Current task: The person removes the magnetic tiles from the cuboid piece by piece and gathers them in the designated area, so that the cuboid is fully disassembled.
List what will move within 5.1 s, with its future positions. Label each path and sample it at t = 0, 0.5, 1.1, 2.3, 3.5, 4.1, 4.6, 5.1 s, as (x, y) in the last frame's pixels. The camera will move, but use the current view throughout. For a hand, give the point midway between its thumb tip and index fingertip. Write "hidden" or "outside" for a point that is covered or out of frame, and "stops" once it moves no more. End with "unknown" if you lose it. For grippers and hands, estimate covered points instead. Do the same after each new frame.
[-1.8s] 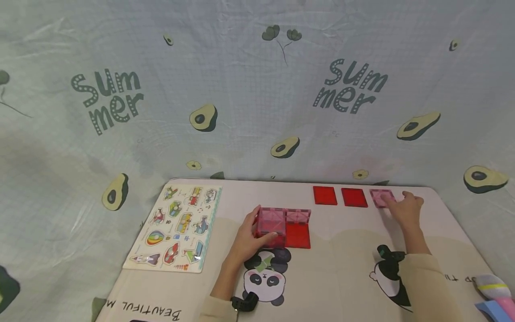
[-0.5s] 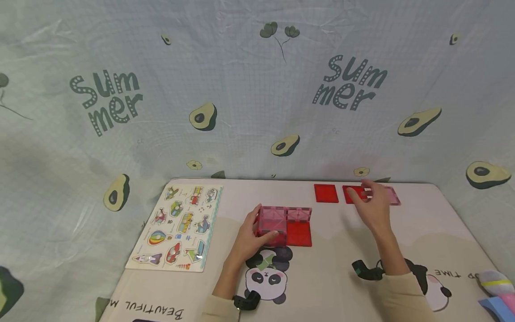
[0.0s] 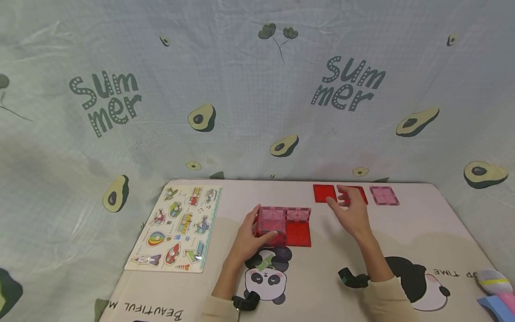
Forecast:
pink square magnetic tile: (299, 215) (299, 215) (299, 215) (299, 215) (303, 207) (314, 205) (323, 209) (328, 214)
right hand: (330, 193) (312, 203) (305, 211) (303, 216) (307, 212) (317, 210) (328, 211) (332, 214)

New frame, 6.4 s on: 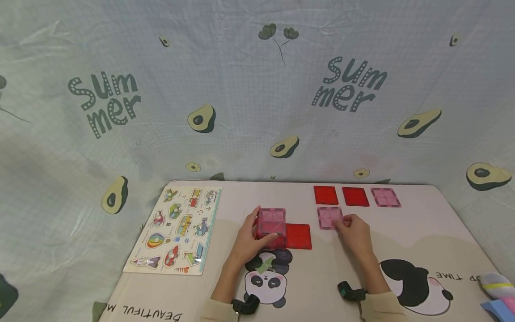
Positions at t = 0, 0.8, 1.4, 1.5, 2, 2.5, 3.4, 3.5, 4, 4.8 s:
right hand: (337, 221) (336, 225) (338, 220) (336, 219) (323, 215) (310, 221) (299, 234) (298, 235) (298, 236) (300, 226)

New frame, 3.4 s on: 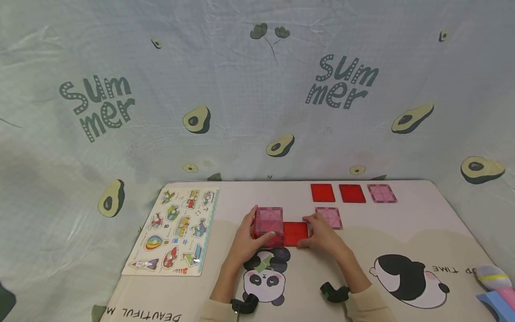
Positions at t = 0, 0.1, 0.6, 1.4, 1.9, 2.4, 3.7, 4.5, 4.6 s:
red square magnetic tile: (296, 234) (296, 234) (296, 234) (296, 229) (297, 225) (306, 217) (349, 209) (358, 214) (359, 215)
right hand: (296, 232) (295, 233) (295, 234) (297, 225) (299, 218) (311, 212) (354, 205) (365, 211) (366, 212)

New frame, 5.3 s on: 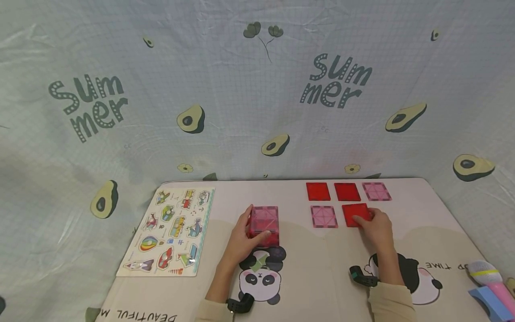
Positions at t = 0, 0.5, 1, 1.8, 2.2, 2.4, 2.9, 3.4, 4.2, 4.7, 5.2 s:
right hand: (359, 214) (359, 216) (359, 209) (340, 196) (323, 194) (315, 194) (298, 199) (280, 205) (271, 213) stops

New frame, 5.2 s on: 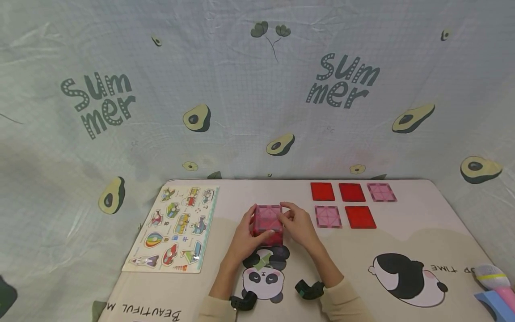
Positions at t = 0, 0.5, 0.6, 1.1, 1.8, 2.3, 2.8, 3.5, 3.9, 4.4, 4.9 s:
pink square magnetic tile: (268, 217) (268, 217) (269, 217) (270, 213) (279, 206) (287, 205) (296, 207) (310, 202) (325, 197) (342, 195) (357, 195)
right hand: (276, 210) (276, 208) (276, 208) (278, 204) (284, 203) (290, 205) (295, 210) (316, 199) (331, 197) (347, 196) (366, 196)

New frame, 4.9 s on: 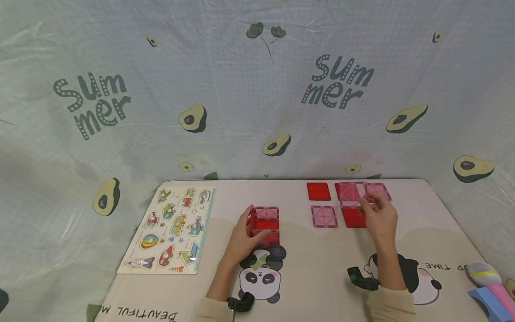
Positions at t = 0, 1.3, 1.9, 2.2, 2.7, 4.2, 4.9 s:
pink square magnetic tile: (352, 195) (384, 204) (386, 214) (387, 215) (388, 216) (386, 216) hidden
right hand: (361, 195) (394, 204) (398, 212) (398, 214) (391, 216) (381, 199) (363, 192)

